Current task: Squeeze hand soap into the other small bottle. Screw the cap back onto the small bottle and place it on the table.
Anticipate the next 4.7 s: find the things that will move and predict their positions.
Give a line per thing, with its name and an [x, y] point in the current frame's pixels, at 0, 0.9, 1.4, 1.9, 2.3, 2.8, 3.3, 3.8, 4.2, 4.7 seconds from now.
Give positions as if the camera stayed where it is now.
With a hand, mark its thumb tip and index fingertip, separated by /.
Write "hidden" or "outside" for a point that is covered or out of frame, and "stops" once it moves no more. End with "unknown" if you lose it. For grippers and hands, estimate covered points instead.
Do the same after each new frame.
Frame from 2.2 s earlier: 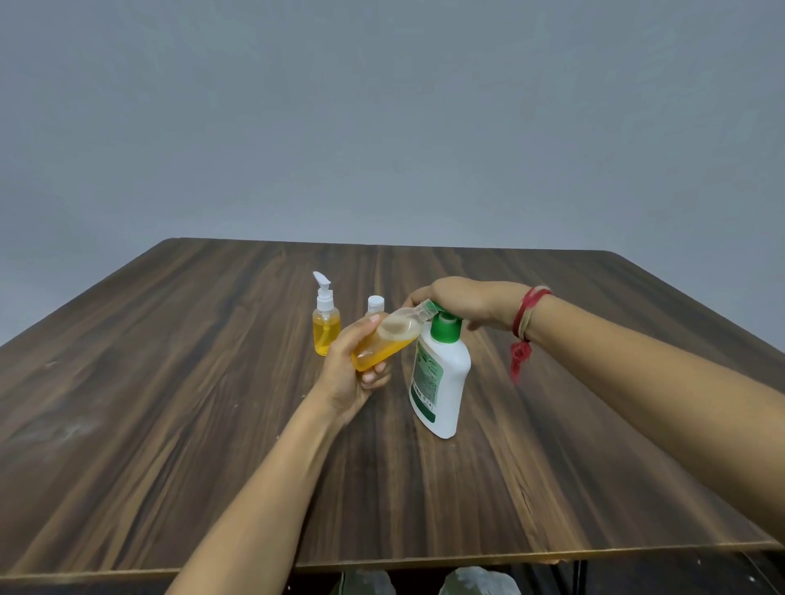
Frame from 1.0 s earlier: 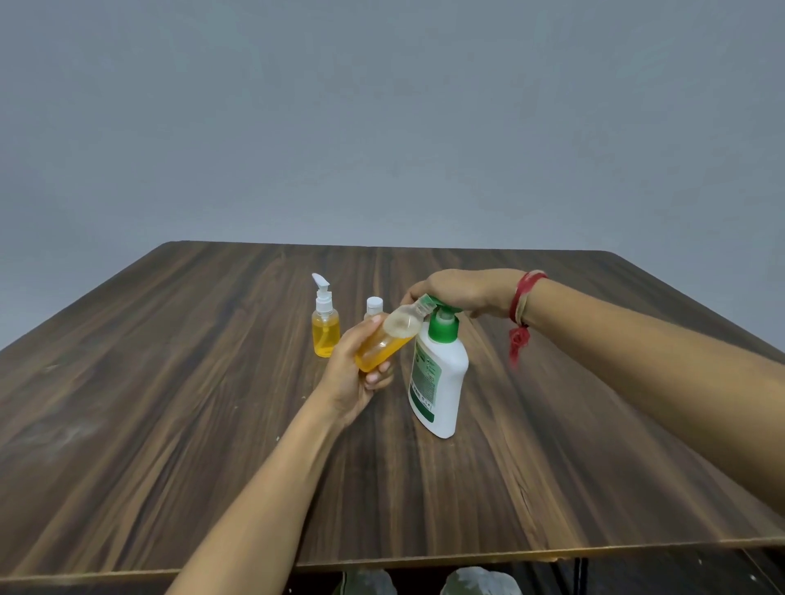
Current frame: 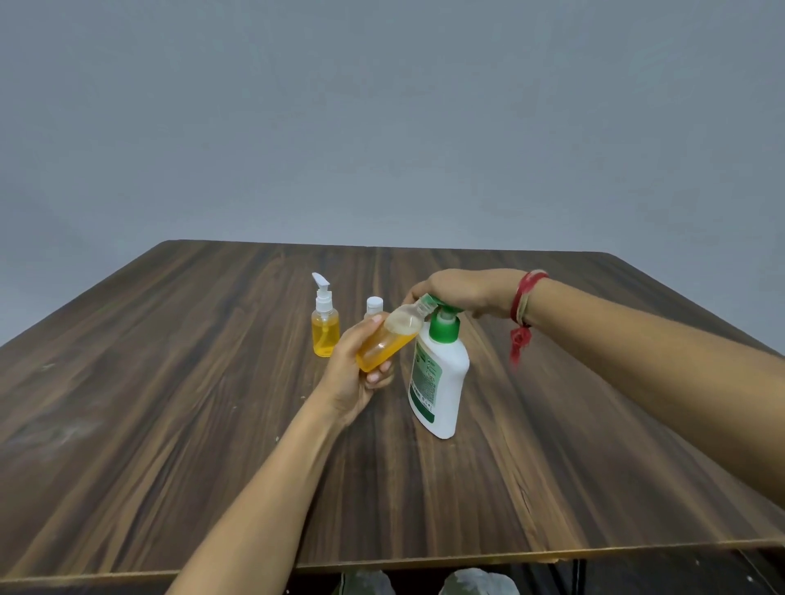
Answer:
small clear flat bottle: [390, 337] [387, 339] [388, 339] [386, 340] [391, 337] [390, 339] [385, 338] [323, 308] [320, 309] [312, 307]
green screw cap: hidden hidden hidden hidden hidden hidden hidden [341, 393] [348, 395] [363, 366]
left hand: [384, 318]/[399, 339] [382, 319]/[399, 336] [382, 318]/[401, 334] [381, 318]/[403, 333] [382, 318]/[399, 337] [382, 320]/[402, 337] [389, 327]/[404, 331] [324, 296]/[354, 296] [321, 295]/[351, 296] [311, 292]/[344, 291]
right hand: [419, 307]/[403, 320] [422, 307]/[401, 318] [423, 308]/[398, 323] [422, 307]/[402, 321] [422, 305]/[406, 320] [421, 307]/[405, 322] [406, 275]/[402, 302] [401, 288]/[384, 294] [348, 396]/[342, 367] [353, 377]/[365, 351]

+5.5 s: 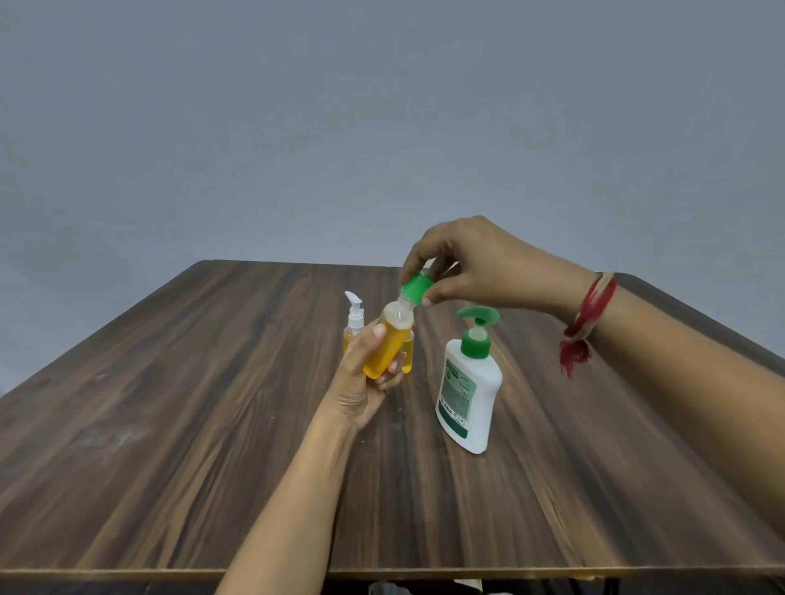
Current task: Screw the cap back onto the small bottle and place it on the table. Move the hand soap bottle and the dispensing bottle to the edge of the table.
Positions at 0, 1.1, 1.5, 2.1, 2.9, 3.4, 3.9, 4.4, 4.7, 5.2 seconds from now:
white hand soap bottle with green pump: [469, 389] [469, 389] [469, 389] [469, 389] [469, 389] [477, 390] [480, 385] [485, 384] [492, 383] [505, 312]
small clear flat bottle: [388, 340] [392, 343] [396, 347] [416, 349] [403, 345] [429, 359] [429, 371] [434, 380] stops
green screw cap: [416, 288] [416, 297] [422, 304] [439, 317] [420, 302] [429, 321] [428, 336] [435, 343] [438, 347] [437, 353]
left hand: [398, 328]/[412, 329] [401, 331]/[415, 328] [405, 336]/[418, 332] [427, 333]/[440, 328] [402, 332]/[425, 328] [447, 358]/[422, 345] [447, 369]/[426, 353] [453, 378]/[432, 367] [456, 385]/[432, 377] [455, 388]/[431, 372]
right hand: [422, 301]/[399, 284] [404, 313]/[417, 301] [416, 315]/[419, 302] [413, 292]/[467, 325] [401, 269]/[441, 296] [464, 413]/[488, 345] [463, 410]/[470, 375] [462, 407]/[472, 371] [470, 408]/[480, 374] [491, 343]/[490, 318]

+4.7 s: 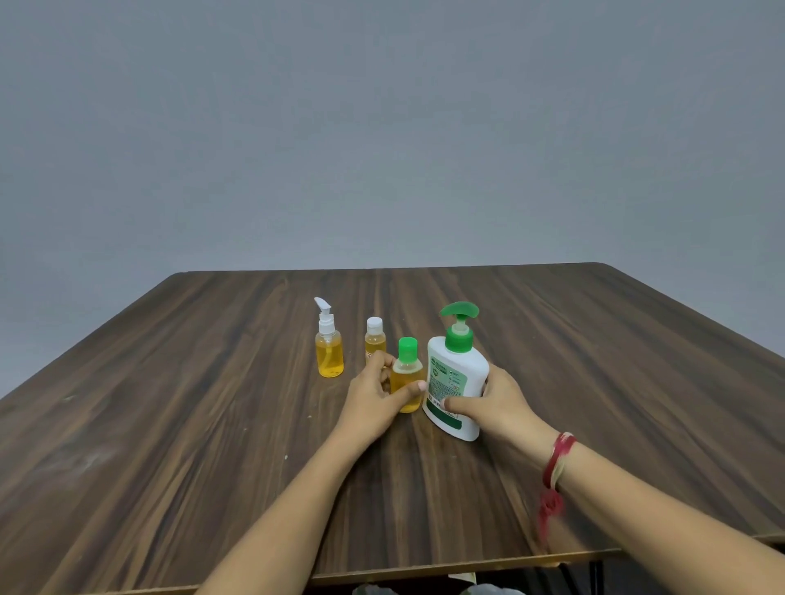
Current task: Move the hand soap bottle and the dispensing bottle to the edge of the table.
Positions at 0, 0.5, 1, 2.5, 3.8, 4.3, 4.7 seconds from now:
white hand soap bottle with green pump: [456, 382] [468, 315] [444, 244] [340, 249] stops
small clear flat bottle: [407, 384] [408, 382] [408, 379] [408, 379] [408, 379] [419, 354] [397, 271]
green screw cap: [407, 348] [407, 354] [410, 347] [410, 347] [410, 347] [420, 321] [397, 247]
left hand: [425, 385]/[402, 378] [426, 387]/[403, 373] [409, 283]/[391, 257] [341, 261]/[335, 253] [326, 286]/[356, 274] [334, 281]/[362, 274] [353, 255]/[364, 250]
right hand: [440, 407]/[450, 372] [460, 341]/[458, 316] [435, 267]/[438, 250] [339, 258]/[345, 250] [432, 382]/[402, 356] [419, 358]/[409, 349] [392, 276]/[390, 265]

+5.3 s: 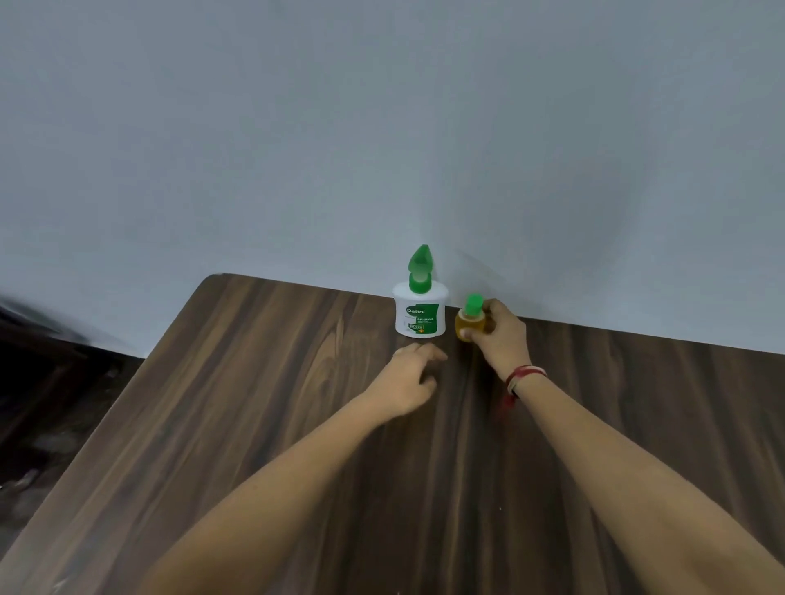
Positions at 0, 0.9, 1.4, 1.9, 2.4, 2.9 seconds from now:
small clear bottle with white pump: outside outside outside [489, 370] [503, 342] [503, 330]
tiny clear bottle with white cap: outside outside outside [542, 386] [538, 338] [533, 329]
left hand: [428, 380]/[441, 358] outside outside [507, 395]/[495, 370] [520, 359]/[509, 339] [517, 344]/[508, 327]
right hand: [461, 332]/[473, 314] outside outside [533, 401]/[542, 376] [533, 350]/[541, 328] [525, 341]/[536, 320]

